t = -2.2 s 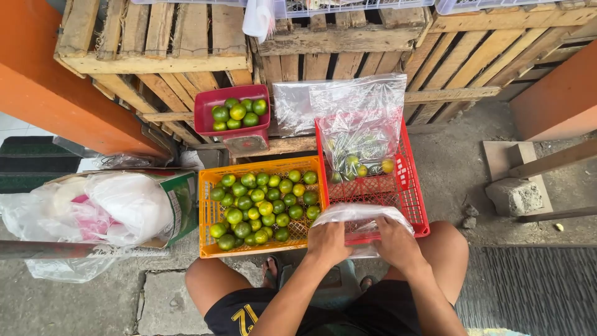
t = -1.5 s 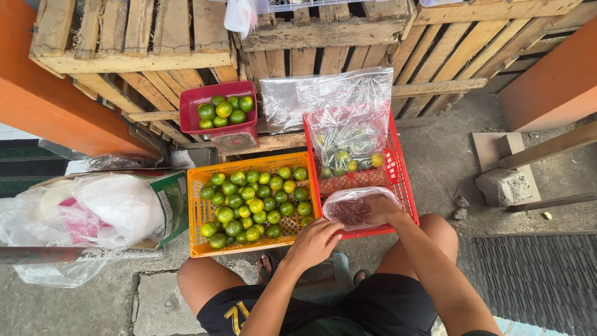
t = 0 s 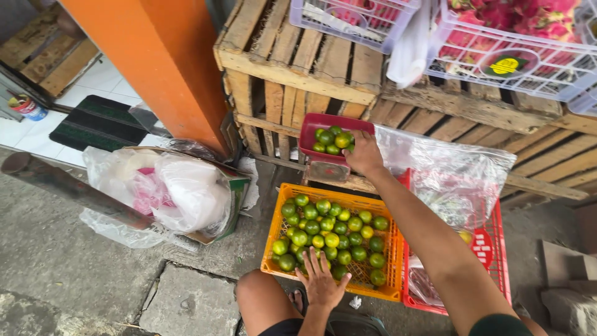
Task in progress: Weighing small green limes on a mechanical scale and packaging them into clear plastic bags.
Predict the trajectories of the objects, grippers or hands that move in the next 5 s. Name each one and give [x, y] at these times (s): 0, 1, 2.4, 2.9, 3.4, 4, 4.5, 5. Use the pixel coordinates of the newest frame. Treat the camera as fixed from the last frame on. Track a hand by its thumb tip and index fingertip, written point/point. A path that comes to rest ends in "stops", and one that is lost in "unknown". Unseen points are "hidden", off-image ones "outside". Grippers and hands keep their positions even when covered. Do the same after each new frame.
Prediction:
yellow-green lime: [349, 142] [454, 270] [413, 281] [423, 291] stops
green lime: [367, 146] [367, 146] [367, 146] [367, 146] [362, 143] [413, 180] [443, 283] [414, 273]
left hand: [352, 273]/[321, 251] [346, 278]/[320, 255] [345, 279]/[319, 257] [347, 277]/[321, 255] [352, 279]/[323, 255] [349, 279]/[320, 255] [343, 281]/[317, 259] [342, 282]/[315, 259]
right hand: [344, 152]/[351, 134] [447, 273]/[448, 260] [415, 295]/[415, 280] [417, 263]/[419, 256] [363, 155]/[366, 136] [414, 184]/[419, 174] [434, 288]/[437, 277] [410, 282]/[415, 272]

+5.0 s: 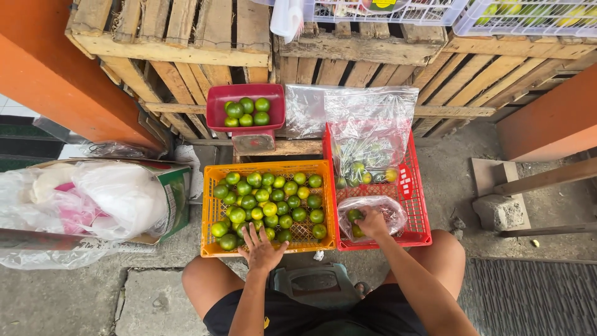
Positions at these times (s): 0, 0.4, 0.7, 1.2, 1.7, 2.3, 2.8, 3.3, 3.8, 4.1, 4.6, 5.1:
green lime: [262, 105] [262, 105] [262, 105] [262, 105] [265, 112] [378, 211] [370, 223] [376, 228] stops
green lime: [261, 119] [261, 119] [261, 119] [261, 119] [261, 119] [261, 119] [261, 119] [261, 119] [261, 118] [261, 113] [319, 162] [400, 211]
right hand: [352, 224]/[357, 215] [359, 218]/[359, 214] [337, 172]/[334, 170] [260, 118]/[270, 108] [258, 118]/[269, 104] [376, 209]/[381, 207] [382, 223]/[375, 215] [344, 162]/[344, 158] [257, 122]/[261, 107] [259, 108]/[255, 104] [312, 160]/[310, 162] [390, 213]/[394, 206]

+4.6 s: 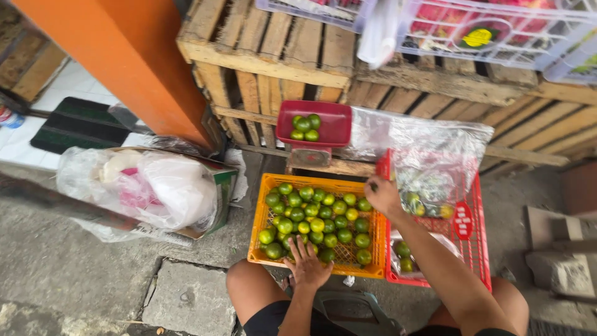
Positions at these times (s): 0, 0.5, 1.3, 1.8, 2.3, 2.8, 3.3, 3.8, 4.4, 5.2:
green lime: [374, 187] [452, 251] [417, 255] [417, 255] hidden hidden hidden hidden hidden hidden
green lime: [303, 124] [303, 124] [303, 124] [303, 124] [301, 121] [330, 136] [419, 233] [427, 248] hidden hidden
right hand: [367, 184]/[364, 185] [441, 251]/[445, 244] [427, 255]/[419, 254] [395, 188]/[385, 183] [309, 140]/[291, 117] [322, 141]/[322, 133] [418, 225]/[415, 223] [420, 253]/[434, 244] [427, 253]/[429, 251] [420, 249]/[422, 246]

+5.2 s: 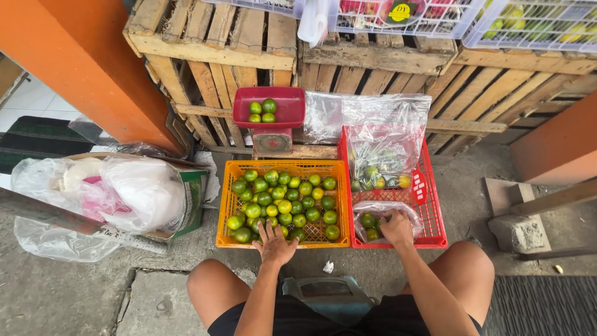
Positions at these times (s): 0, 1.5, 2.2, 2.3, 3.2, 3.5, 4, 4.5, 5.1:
small green lime: [269, 118] [305, 135] [400, 219] [397, 219] [383, 214] [383, 214] hidden hidden hidden
dark green lime: [269, 105] [269, 105] [269, 105] [269, 105] [269, 105] [269, 105] [269, 105] [269, 105] [376, 173]
right hand: [382, 219]/[384, 217] [304, 135]/[303, 131] [396, 223]/[399, 213] [393, 224]/[396, 213] [397, 203]/[397, 195] [400, 198]/[397, 190] [306, 130]/[302, 120] [271, 116]/[267, 98] [370, 174]/[375, 167]

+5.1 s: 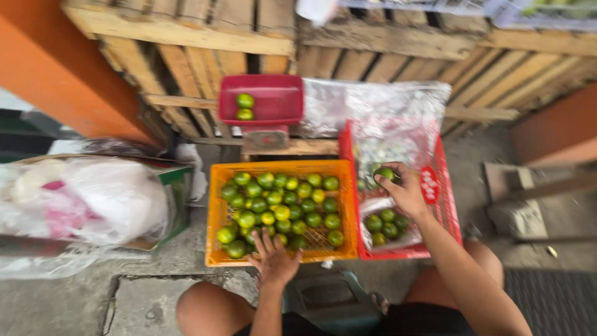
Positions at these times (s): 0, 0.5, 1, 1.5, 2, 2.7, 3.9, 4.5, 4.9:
clear plastic bag: [388, 225] [388, 225] [402, 228] [402, 227] [402, 227] [400, 228] [394, 228] stops
dark green lime: [383, 175] [402, 220] [400, 223] [400, 223] [400, 223] hidden hidden hidden hidden
small light green lime: [244, 114] [244, 114] [244, 114] [244, 114] [244, 114] [244, 114] [244, 114] [245, 112] [268, 95]
right hand: [377, 176]/[382, 168] [404, 229]/[399, 210] [422, 230]/[417, 214] [423, 245]/[414, 238] [432, 235]/[423, 234] [372, 242]/[367, 240] [244, 113]/[254, 104] [235, 115]/[252, 117] [256, 100]/[271, 87]

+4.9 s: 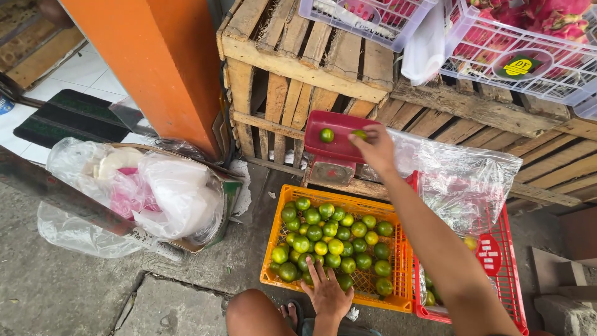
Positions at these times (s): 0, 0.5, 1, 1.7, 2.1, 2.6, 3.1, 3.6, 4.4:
clear plastic bag: [437, 291] [437, 291] [437, 291] [437, 291] [437, 291] [437, 291] [437, 291] [437, 291] [467, 294]
small light green lime: [359, 135] [474, 281] [448, 294] [448, 294] hidden hidden hidden hidden hidden
light green lime: [326, 135] [326, 135] [326, 135] [326, 135] [326, 135] [328, 134] [367, 157] [470, 284] hidden
left hand: [354, 287]/[327, 269] [352, 289]/[327, 271] [349, 290]/[326, 274] [353, 289]/[330, 272] [356, 286]/[333, 273] [356, 283]/[332, 273] [353, 285]/[331, 274] [352, 287]/[331, 272] [442, 299]/[444, 274]
right hand: [349, 137]/[363, 129] [474, 284]/[473, 271] [443, 296]/[447, 283] [458, 292]/[456, 287] [436, 249]/[431, 245] [326, 141]/[329, 124] [356, 163]/[364, 147] [468, 293]/[476, 275] [485, 289]/[485, 281]

